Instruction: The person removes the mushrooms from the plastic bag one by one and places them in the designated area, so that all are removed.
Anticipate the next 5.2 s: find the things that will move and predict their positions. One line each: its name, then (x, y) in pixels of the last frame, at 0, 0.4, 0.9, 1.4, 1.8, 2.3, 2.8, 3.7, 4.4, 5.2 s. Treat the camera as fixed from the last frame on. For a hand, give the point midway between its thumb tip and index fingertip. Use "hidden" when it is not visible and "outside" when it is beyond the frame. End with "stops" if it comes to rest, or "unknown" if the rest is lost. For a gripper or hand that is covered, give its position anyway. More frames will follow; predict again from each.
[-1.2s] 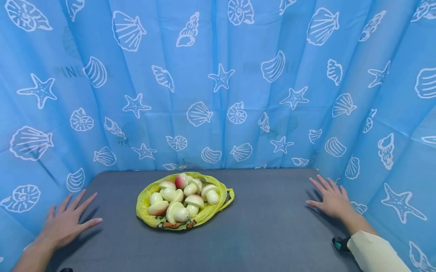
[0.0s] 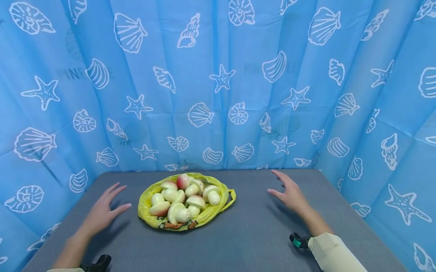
cream toy mushroom: (212, 195) (212, 195) (212, 195) (212, 195) (212, 195) (212, 195) (212, 194) (210, 195) (213, 187) (233, 176)
left hand: (133, 195) (144, 192) (154, 196) (154, 200) stops
right hand: (274, 181) (256, 178) (241, 174) (229, 176) (220, 185) (216, 194) (216, 195) (215, 194) (219, 186) (240, 174)

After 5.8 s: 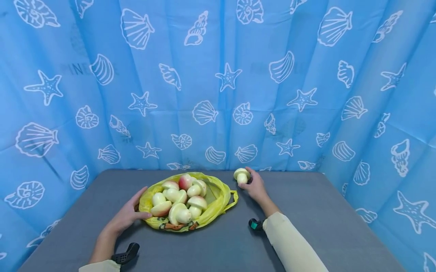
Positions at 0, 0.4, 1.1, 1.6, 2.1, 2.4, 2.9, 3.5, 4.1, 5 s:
right hand: (247, 176) (248, 175) (246, 174) (247, 172) (239, 166) (231, 166) (218, 172) (206, 185) (199, 196) (196, 203)

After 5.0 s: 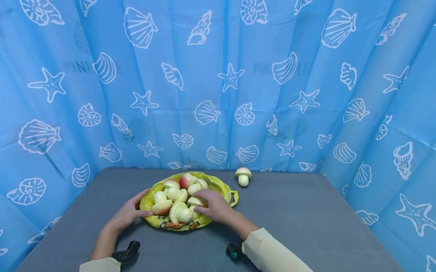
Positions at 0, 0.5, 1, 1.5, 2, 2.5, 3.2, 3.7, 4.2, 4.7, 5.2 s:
cream toy mushroom: (196, 206) (195, 206) (198, 204) (207, 196) (220, 183) (235, 177) (252, 172) (258, 176) stops
right hand: (197, 202) (198, 202) (200, 199) (210, 190) (223, 178) (238, 173) (255, 169) (263, 172) stops

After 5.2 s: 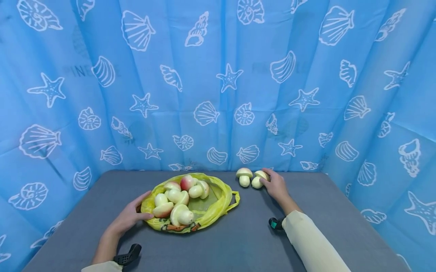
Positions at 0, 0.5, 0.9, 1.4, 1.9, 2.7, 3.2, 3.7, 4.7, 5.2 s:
right hand: (266, 174) (267, 172) (261, 174) (254, 180) (242, 187) (214, 199) (197, 204) (185, 210) (183, 216) (185, 216)

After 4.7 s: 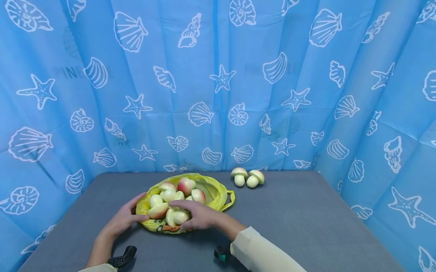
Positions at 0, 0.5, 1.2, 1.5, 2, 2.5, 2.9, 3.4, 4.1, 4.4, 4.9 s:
cream toy mushroom: (177, 216) (178, 216) (186, 205) (192, 200) (207, 192) (226, 186) (244, 189) (270, 182) (275, 180) stops
right hand: (178, 216) (181, 216) (190, 204) (195, 199) (211, 191) (231, 186) (248, 188) (275, 182) (280, 179) stops

